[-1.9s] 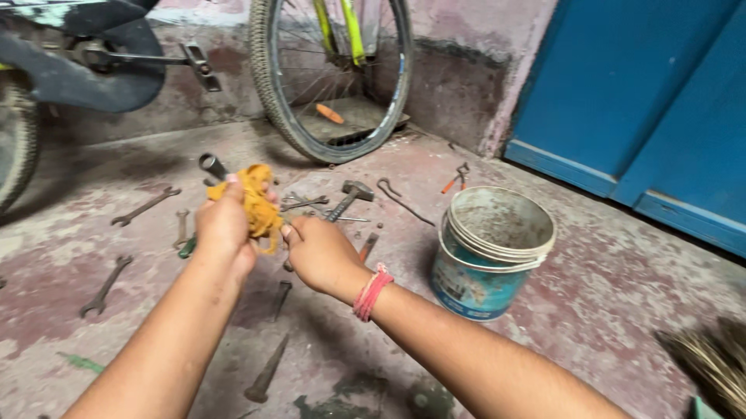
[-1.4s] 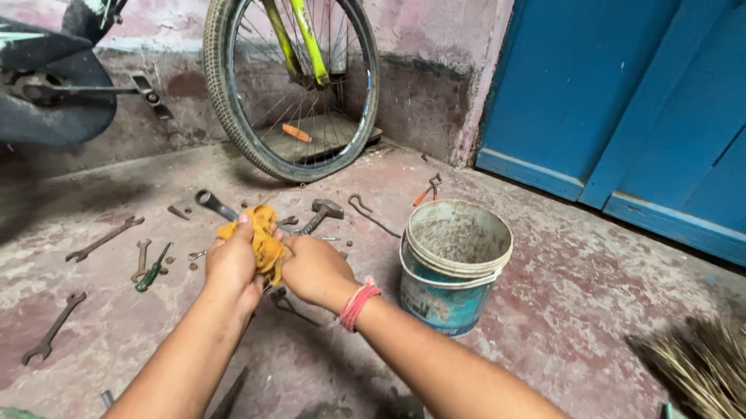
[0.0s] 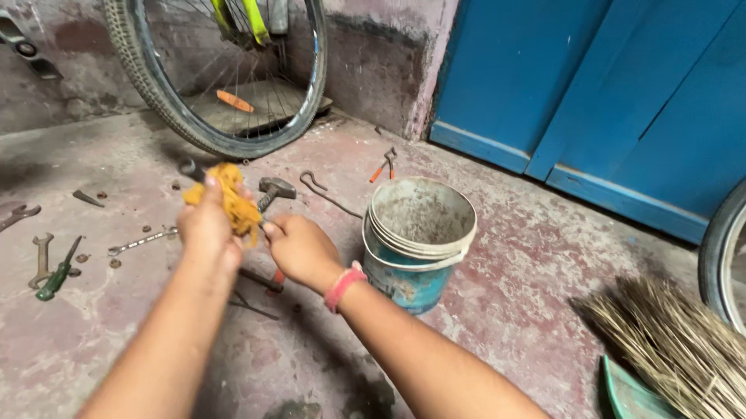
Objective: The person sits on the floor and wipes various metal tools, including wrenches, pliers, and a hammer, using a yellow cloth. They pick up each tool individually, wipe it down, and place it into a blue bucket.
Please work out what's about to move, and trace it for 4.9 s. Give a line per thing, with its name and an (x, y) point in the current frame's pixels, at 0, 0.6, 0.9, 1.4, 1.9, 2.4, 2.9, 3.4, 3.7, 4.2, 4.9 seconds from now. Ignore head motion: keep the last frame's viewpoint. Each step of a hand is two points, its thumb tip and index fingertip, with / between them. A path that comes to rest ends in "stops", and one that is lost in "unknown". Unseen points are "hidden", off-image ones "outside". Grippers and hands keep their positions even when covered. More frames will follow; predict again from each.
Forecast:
yellow cloth: (235, 203) (213, 194) (247, 198) (261, 211) (258, 205) (250, 208) (286, 230) (243, 253) (251, 237) (274, 227) (287, 234)
long dark ring spanner: (247, 212) (231, 197) (243, 189) (251, 199) (251, 195) (250, 202) (301, 193) (324, 252) (317, 253) (310, 257) (317, 254)
left hand: (211, 178)/(227, 178) (191, 165)/(204, 164) (230, 175)/(245, 175) (245, 187)/(260, 190) (239, 183)/(256, 183) (232, 181)/(250, 182) (295, 226)/(293, 224) (222, 227)/(256, 228) (236, 244)/(237, 206) (252, 224)/(259, 187) (277, 228)/(279, 231)
right hand: (267, 224)/(270, 242) (255, 216)/(262, 234) (270, 216)/(263, 224) (279, 220)/(275, 229) (278, 218)/(278, 227) (271, 225)/(272, 239) (285, 191)/(296, 188) (311, 217)/(316, 221) (304, 221)/(301, 229) (280, 226)/(289, 239) (293, 209)/(302, 222)

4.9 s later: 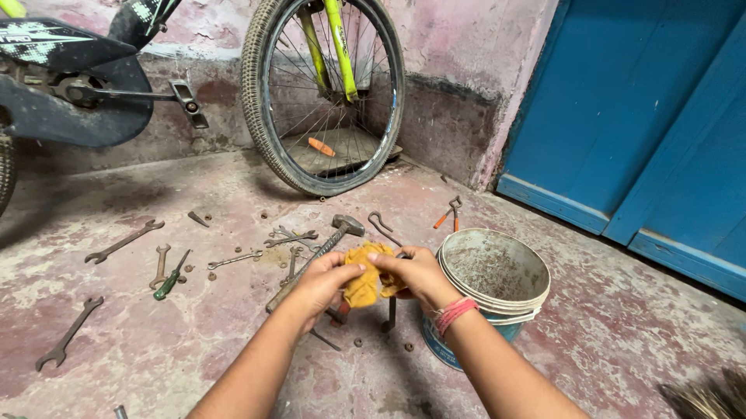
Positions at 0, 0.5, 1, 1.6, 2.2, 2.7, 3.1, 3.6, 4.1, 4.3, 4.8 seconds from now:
yellow cloth: (367, 275) (364, 277) (309, 268) (344, 238) (324, 241) (333, 248) (320, 246) (326, 239) (342, 246) (328, 239) (343, 237)
long dark ring spanner: (393, 298) (395, 299) (338, 241) (325, 222) (312, 226) (320, 235) (312, 236) (320, 233) (324, 233) (318, 231) (328, 230)
left hand: (359, 269)/(358, 271) (351, 263)/(352, 263) (292, 251)/(296, 250) (324, 221)/(353, 223) (308, 218)/(328, 226) (317, 225)/(334, 230) (302, 224)/(321, 230) (306, 216)/(322, 225) (325, 227)/(341, 238) (311, 218)/(323, 230) (325, 218)/(336, 227)
right hand: (377, 253)/(382, 266) (394, 248)/(392, 261) (376, 260)/(370, 247) (352, 256)/(345, 266) (341, 259)/(348, 277) (343, 263)/(346, 277) (339, 263)/(346, 279) (343, 264)/(350, 284) (350, 264)/(349, 283) (350, 265)/(357, 290) (351, 264)/(353, 281)

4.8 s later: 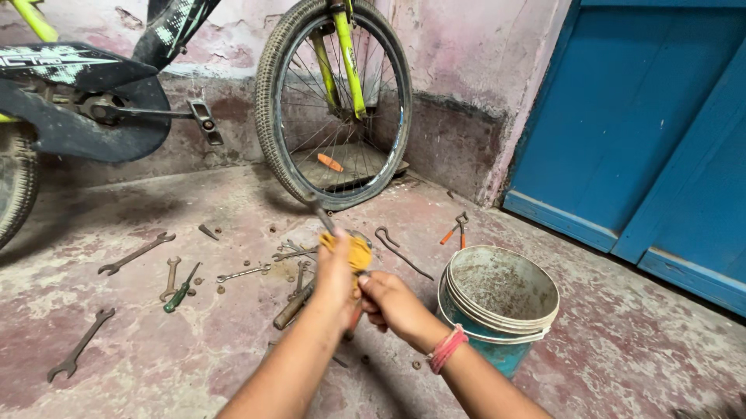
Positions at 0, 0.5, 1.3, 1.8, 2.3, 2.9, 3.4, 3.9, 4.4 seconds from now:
yellow cloth: (356, 254) (343, 252) (329, 256) (309, 262) (305, 260) (309, 254) (313, 276) (251, 278) (286, 258)
long dark ring spanner: (342, 247) (339, 252) (330, 265) (334, 270) (329, 274) (343, 272) (346, 271) (348, 293) (336, 284)
left hand: (339, 235)/(348, 244) (335, 234)/(340, 236) (313, 241)/(320, 242) (297, 236)/(305, 236) (289, 235)/(297, 234) (300, 224)/(309, 227) (306, 251)/(317, 261) (328, 264)/(308, 286) (255, 221)/(269, 252)
right hand: (363, 281)/(365, 298) (358, 282)/(367, 305) (348, 293)/(360, 315) (366, 290)/(381, 316) (350, 297)/(367, 318) (371, 287)/(397, 317) (364, 299)/(372, 306) (373, 307)/(386, 305) (373, 304)/(389, 303)

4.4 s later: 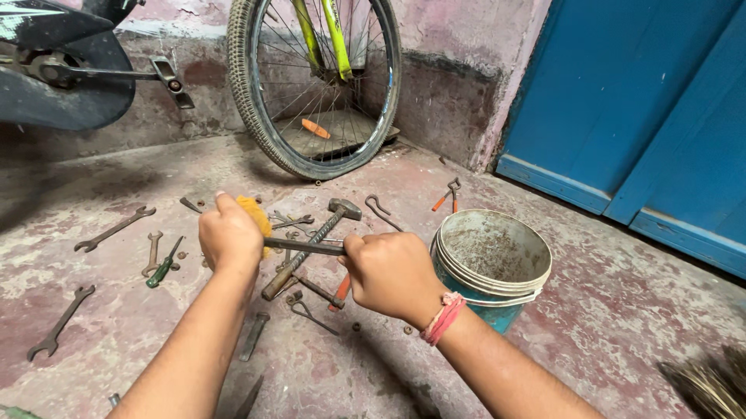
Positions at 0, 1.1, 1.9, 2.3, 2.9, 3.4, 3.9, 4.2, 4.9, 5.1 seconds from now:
yellow cloth: (255, 221) (241, 226) (267, 223) (259, 209) (284, 228) (274, 273) (298, 344) stops
long dark ring spanner: (310, 247) (318, 253) (317, 250) (318, 246) (315, 267) (338, 257) (372, 263) (363, 249) (532, 166) (516, 220)
left hand: (219, 184)/(239, 217) (211, 208)/(234, 206) (248, 207)/(255, 226) (236, 188)/(262, 185) (276, 206)/(276, 239) (255, 239)/(278, 247) (287, 311)/(294, 302) (320, 265)/(332, 236) (502, 220)/(490, 203) (477, 217)/(488, 194)
right hand: (348, 265)/(365, 264) (359, 272)/(364, 271) (343, 265)/(363, 267) (350, 263)/(358, 280) (339, 274)/(355, 290) (367, 269)/(382, 273) (398, 280)/(399, 285) (394, 268)/(391, 260) (568, 118)/(567, 118) (528, 173)/(530, 169)

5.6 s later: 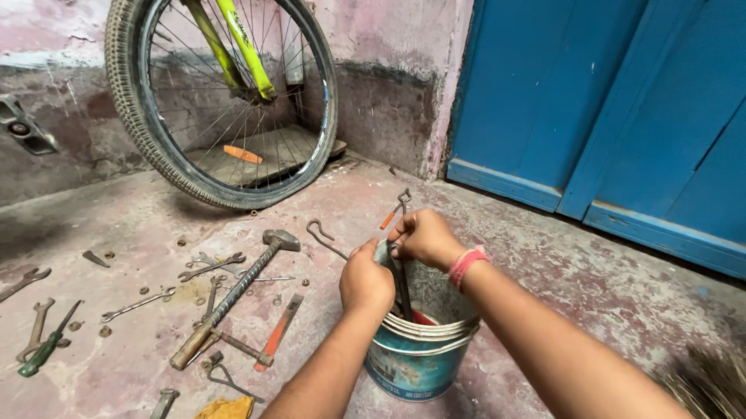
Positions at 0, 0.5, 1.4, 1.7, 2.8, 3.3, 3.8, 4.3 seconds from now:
yellow cloth: (226, 410) (226, 410) (226, 410) outside outside outside outside (99, 386)
long dark ring spanner: (401, 283) (397, 285) (372, 291) stops
shorter steel ring spanner: hidden hidden outside outside outside outside outside (41, 357)
left hand: (374, 263)/(374, 238) (367, 258)/(367, 241) (189, 412)/(188, 391) outside outside outside outside (80, 417)/(48, 402)
right hand: (396, 250)/(393, 243) (389, 254)/(401, 247) (227, 366)/(244, 357) outside/(225, 401) outside outside outside (67, 356)/(52, 375)

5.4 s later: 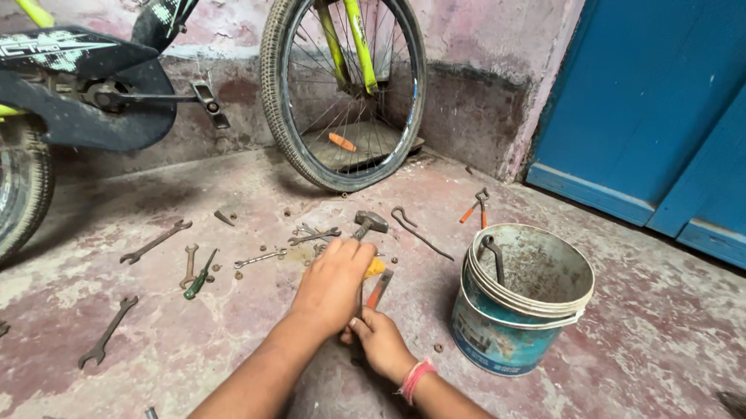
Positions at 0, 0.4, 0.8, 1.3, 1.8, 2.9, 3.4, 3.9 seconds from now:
yellow cloth: (374, 268) (336, 278) (297, 278) (346, 254) (343, 249) (340, 265) (361, 274) (354, 282)
shorter steel ring spanner: (358, 305) (375, 275) (387, 284) (380, 271) (370, 270) (375, 263) (390, 283) (382, 276)
left hand: (359, 283)/(368, 256) (326, 243)/(331, 240) (345, 286)/(375, 259) (344, 244)/(339, 231) (335, 254)/(342, 240) (310, 235)/(315, 225) (354, 272)/(365, 258) (326, 242)/(325, 231)
right hand: (351, 321)/(346, 329) (392, 289)/(402, 294) (403, 293)/(417, 297) (394, 284)/(408, 290) (388, 282)/(403, 287) (389, 283)/(397, 294) (410, 292)/(426, 305) (389, 295)/(405, 296)

